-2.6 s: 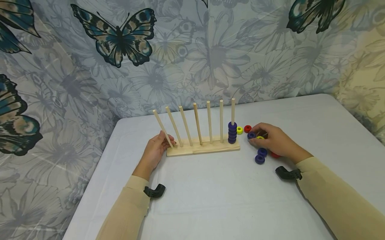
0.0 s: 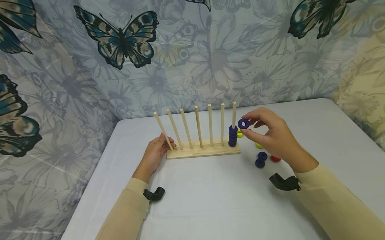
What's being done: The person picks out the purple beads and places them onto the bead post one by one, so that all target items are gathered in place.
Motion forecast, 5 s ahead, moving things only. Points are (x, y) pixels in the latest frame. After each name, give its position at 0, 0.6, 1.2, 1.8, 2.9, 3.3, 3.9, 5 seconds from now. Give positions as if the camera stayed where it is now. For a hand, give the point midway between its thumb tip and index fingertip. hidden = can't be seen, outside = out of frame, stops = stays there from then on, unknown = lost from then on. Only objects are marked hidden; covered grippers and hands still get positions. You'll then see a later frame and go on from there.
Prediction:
purple bead: (244, 124) (238, 109) (235, 104) (233, 124) stops
right hand: (249, 126) (242, 112) (240, 105) (241, 104) (249, 110) (259, 113) (276, 117) (276, 130)

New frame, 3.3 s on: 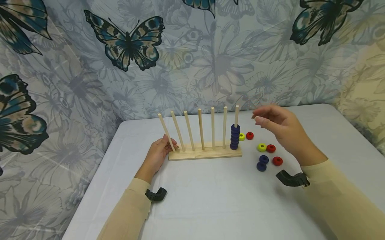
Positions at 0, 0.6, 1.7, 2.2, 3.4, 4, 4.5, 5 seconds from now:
purple bead: (264, 159) (264, 159) (264, 159) (264, 159) (265, 158) (267, 154) (269, 150) (270, 148)
right hand: (262, 117) (278, 120) (278, 134) (272, 143) (267, 160) (269, 156) (271, 153) (271, 150)

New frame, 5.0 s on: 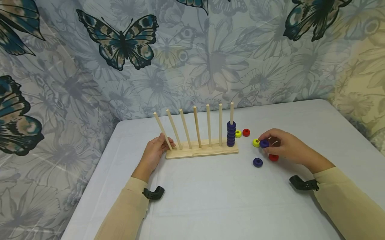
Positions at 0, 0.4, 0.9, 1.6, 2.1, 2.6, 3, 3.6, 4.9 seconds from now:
purple bead: (265, 144) (264, 142) (263, 140) (263, 137) (262, 136) (258, 137) (254, 138) (241, 141) (234, 107)
right hand: (267, 146) (267, 144) (267, 142) (267, 139) (266, 138) (261, 138) (257, 140) (245, 144) (239, 109)

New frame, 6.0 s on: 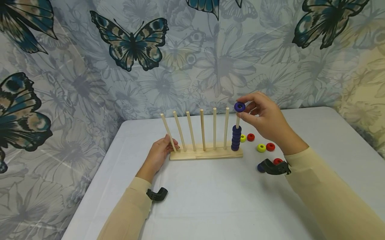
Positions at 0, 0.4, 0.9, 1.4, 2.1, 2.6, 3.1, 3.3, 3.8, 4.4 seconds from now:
purple bead: (239, 107) (239, 109) (238, 124) stops
right hand: (244, 108) (244, 107) (244, 110) (245, 113) (253, 120) (260, 122) (273, 125) (276, 128) (276, 137) (266, 155)

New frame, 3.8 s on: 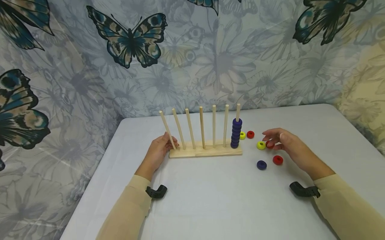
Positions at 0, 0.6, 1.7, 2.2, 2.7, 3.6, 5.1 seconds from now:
purple bead: (262, 165) (262, 165) (261, 162) (260, 160) (261, 158) (262, 153) (266, 138)
right hand: (275, 134) (266, 153) (264, 163) (264, 161) (264, 160) (267, 155) (269, 139)

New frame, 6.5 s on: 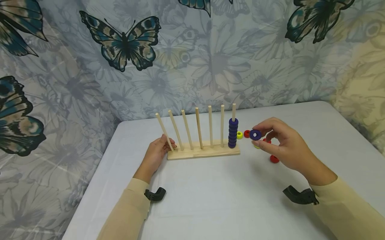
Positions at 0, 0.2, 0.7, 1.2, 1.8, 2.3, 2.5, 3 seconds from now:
purple bead: (255, 135) (256, 132) (246, 119) (238, 108) (235, 105) (234, 104) (235, 103) (233, 117)
right hand: (261, 138) (261, 136) (252, 122) (243, 111) (240, 106) stops

